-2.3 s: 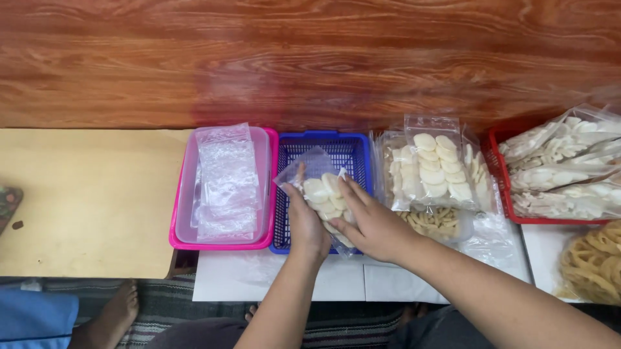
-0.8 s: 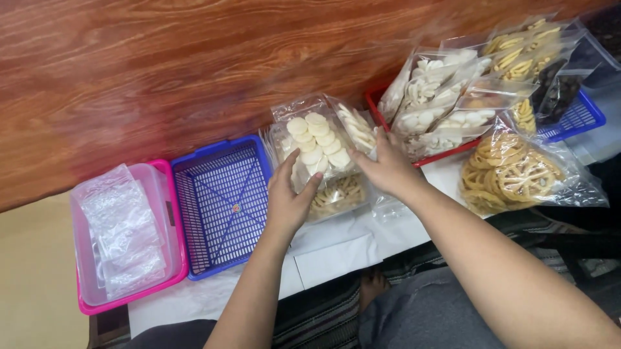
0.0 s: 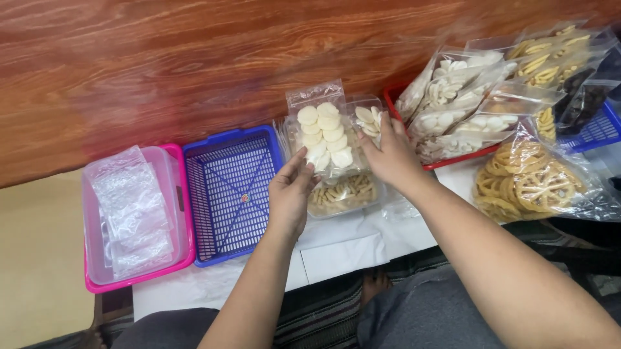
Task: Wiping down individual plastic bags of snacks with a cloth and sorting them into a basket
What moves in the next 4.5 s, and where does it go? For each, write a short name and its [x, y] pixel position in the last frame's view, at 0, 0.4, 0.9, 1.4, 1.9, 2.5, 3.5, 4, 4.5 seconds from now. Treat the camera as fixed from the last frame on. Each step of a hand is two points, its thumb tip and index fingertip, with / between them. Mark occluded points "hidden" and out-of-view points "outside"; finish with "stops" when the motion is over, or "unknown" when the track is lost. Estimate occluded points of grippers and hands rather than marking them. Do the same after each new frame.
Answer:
clear zip bag of pale oval chips: [371, 127] [373, 143] stops
clear zip bag with two rows of pale oval chips: [323, 134] [285, 128] [186, 136] [185, 137] [172, 144] [183, 139] [211, 163] [214, 176] [223, 196]
small white wiping cloth: hidden [320, 124] [225, 132] [203, 122] [212, 139] hidden [237, 143] [206, 152] [221, 155]
left hand: [313, 167]/[305, 148] [292, 178]/[258, 153] [165, 121]/[203, 114] [175, 126]/[219, 115] [140, 130]/[194, 116] [150, 131]/[202, 122] [201, 141]/[210, 131] [221, 168]/[228, 146] [239, 181]/[249, 170]
right hand: [358, 138]/[385, 116] [309, 145]/[317, 110] [237, 169]/[220, 137] [204, 168]/[205, 127] [205, 190]/[216, 140] [199, 246]/[199, 180] [212, 211]/[213, 153] [206, 207]/[209, 154] [230, 166]/[219, 147]

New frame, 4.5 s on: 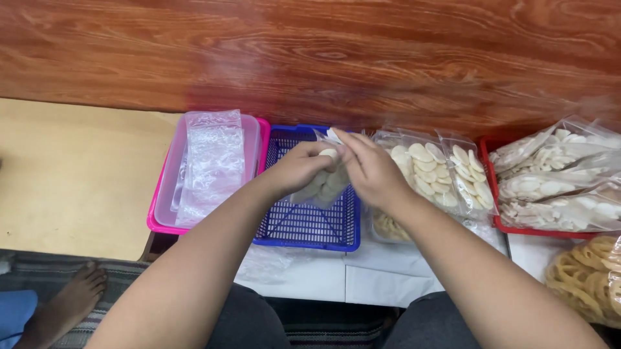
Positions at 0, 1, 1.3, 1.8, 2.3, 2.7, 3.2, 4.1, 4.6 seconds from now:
small white wiping cloth: [334, 136] [371, 159] [368, 172] [365, 172] [368, 148] [365, 161] [364, 157] [359, 162] [358, 170]
left hand: [335, 166]/[341, 160] [361, 177]/[345, 129] [362, 177]/[344, 128] [359, 177]/[345, 125] [346, 141]/[343, 145] [337, 130]/[337, 141] [340, 130]/[341, 139] [345, 139]/[342, 151] [340, 129]/[337, 144]
right hand: [341, 150]/[333, 128] [364, 138]/[352, 140] [358, 139]/[347, 143] [358, 144]/[346, 146] [355, 161]/[365, 139] [354, 173]/[354, 160] [361, 151]/[354, 152] [358, 159]/[356, 154] [360, 169]/[354, 159]

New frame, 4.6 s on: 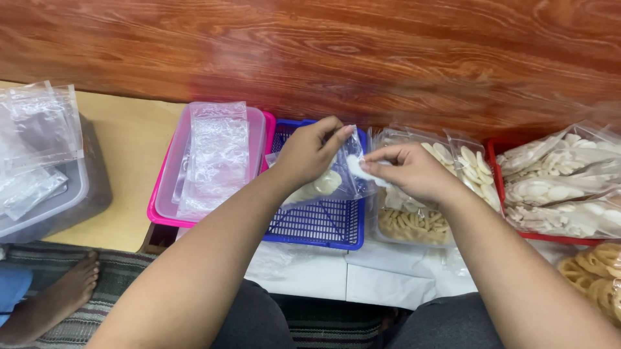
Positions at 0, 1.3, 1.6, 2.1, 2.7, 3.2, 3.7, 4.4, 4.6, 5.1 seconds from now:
clear zip bag with two rows of pale oval chips: [324, 179] [316, 174] [323, 175] [341, 191] [338, 186] [331, 176] [330, 174] [331, 175] [329, 176] [332, 155]
small white wiping cloth: [364, 170] [368, 189] [382, 164] [370, 139] [357, 140] [346, 141] [351, 127] [343, 137] [329, 138] [355, 163]
left hand: [348, 127]/[344, 143] [344, 129]/[338, 142] [342, 124]/[335, 139] [346, 123]/[356, 138] [316, 117]/[331, 113] [300, 112]/[313, 103] [303, 109]/[315, 98] [299, 113]/[312, 105] [305, 115]/[319, 108] [295, 104]/[312, 95]
right hand: [366, 169]/[360, 159] [373, 179]/[358, 186] [392, 152]/[377, 154] [367, 148]/[362, 129] [348, 162]/[342, 114] [341, 170]/[324, 155] [320, 175]/[326, 137] [341, 161]/[334, 133] [332, 172]/[318, 141] [307, 199]/[310, 159]

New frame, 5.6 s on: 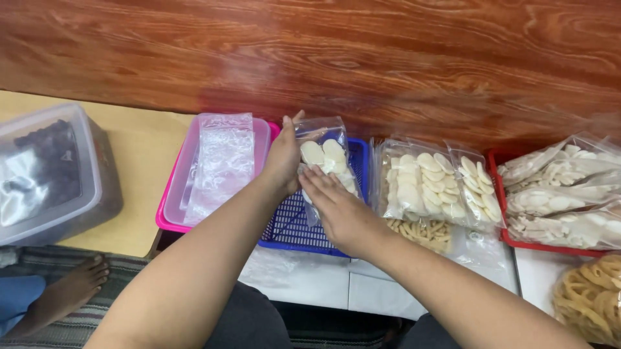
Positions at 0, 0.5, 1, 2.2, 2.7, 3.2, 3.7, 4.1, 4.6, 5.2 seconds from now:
clear zip bag with two rows of pale oval chips: [325, 165] [325, 166] [324, 165] [342, 193] [329, 192] [318, 197] [312, 196] [311, 196] [313, 199] [309, 206]
small white wiping cloth: [353, 172] [353, 174] hidden [348, 130] [339, 139] [330, 159] [354, 157] [372, 156] [368, 159] [373, 166]
left hand: [275, 120]/[291, 114] [282, 116]/[301, 112] [289, 110]/[309, 104] [352, 138]/[353, 132] [318, 117]/[350, 114] [311, 122]/[356, 124] [320, 119]/[363, 156] [318, 118]/[367, 151] [323, 122]/[370, 151] [330, 129]/[363, 173]
right hand: [320, 200]/[297, 172] [312, 200]/[308, 167] [307, 203]/[316, 162] [348, 158]/[337, 138] [346, 165]/[331, 137] [340, 173]/[320, 150] [383, 157]/[355, 142] [380, 158]/[356, 145] [378, 161]/[352, 152] [354, 163]/[346, 163]

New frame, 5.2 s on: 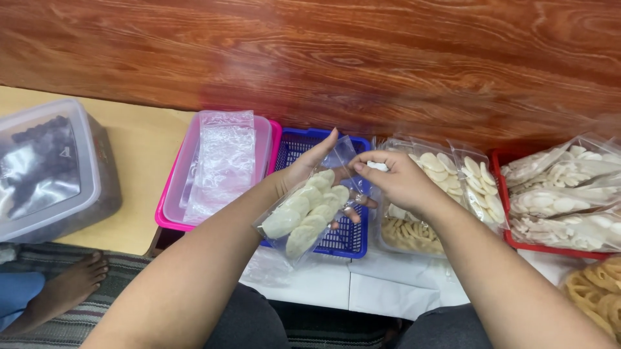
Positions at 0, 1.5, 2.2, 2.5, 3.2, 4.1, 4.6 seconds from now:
small white wiping cloth: [376, 166] [376, 172] [375, 175] [379, 175] [378, 176] [380, 202] [378, 196]
left hand: [333, 128]/[366, 173] [334, 132]/[372, 182] [340, 136]/[371, 185] [343, 139]/[370, 186] [346, 149]/[365, 184] [352, 149]/[368, 185] [346, 142]/[369, 170]
right hand: [357, 163]/[349, 163] [350, 174]/[341, 161] [348, 186]/[345, 175] [351, 187]/[352, 182] [352, 186]/[353, 182] [350, 174]/[347, 169] [356, 165]/[352, 153]

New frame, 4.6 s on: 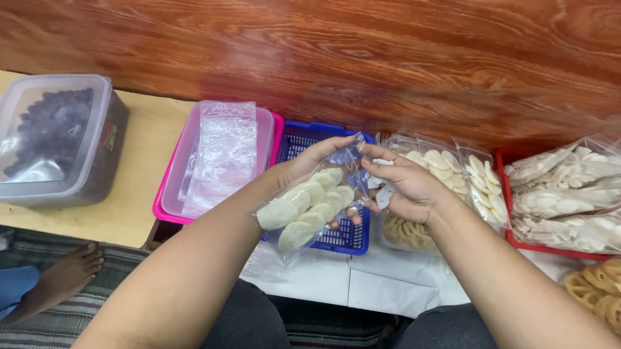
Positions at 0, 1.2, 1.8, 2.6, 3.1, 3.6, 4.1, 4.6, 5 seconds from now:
clear zip bag with two rows of pale oval chips: [310, 203] [317, 197] [328, 186] [329, 185] [326, 175] [330, 185] [337, 167] [320, 159] [313, 155]
small white wiping cloth: [384, 192] [358, 159] [384, 158] [381, 157] [386, 156] [402, 140] [319, 176] [308, 176] [330, 164]
left hand: [353, 136]/[375, 165] [342, 127]/[367, 143] [356, 157]/[357, 156] [350, 149]/[355, 151] [341, 136]/[342, 141] [333, 133]/[341, 148] [313, 115]/[326, 127] [290, 109]/[302, 121] [279, 112]/[294, 122]
right hand: [363, 160]/[358, 148] [351, 168]/[345, 146] [367, 163]/[364, 153] [363, 163]/[361, 153] [368, 164]/[365, 152] [384, 135]/[381, 128] [325, 195]/[317, 158] [299, 218]/[309, 161] [313, 246]/[297, 187]

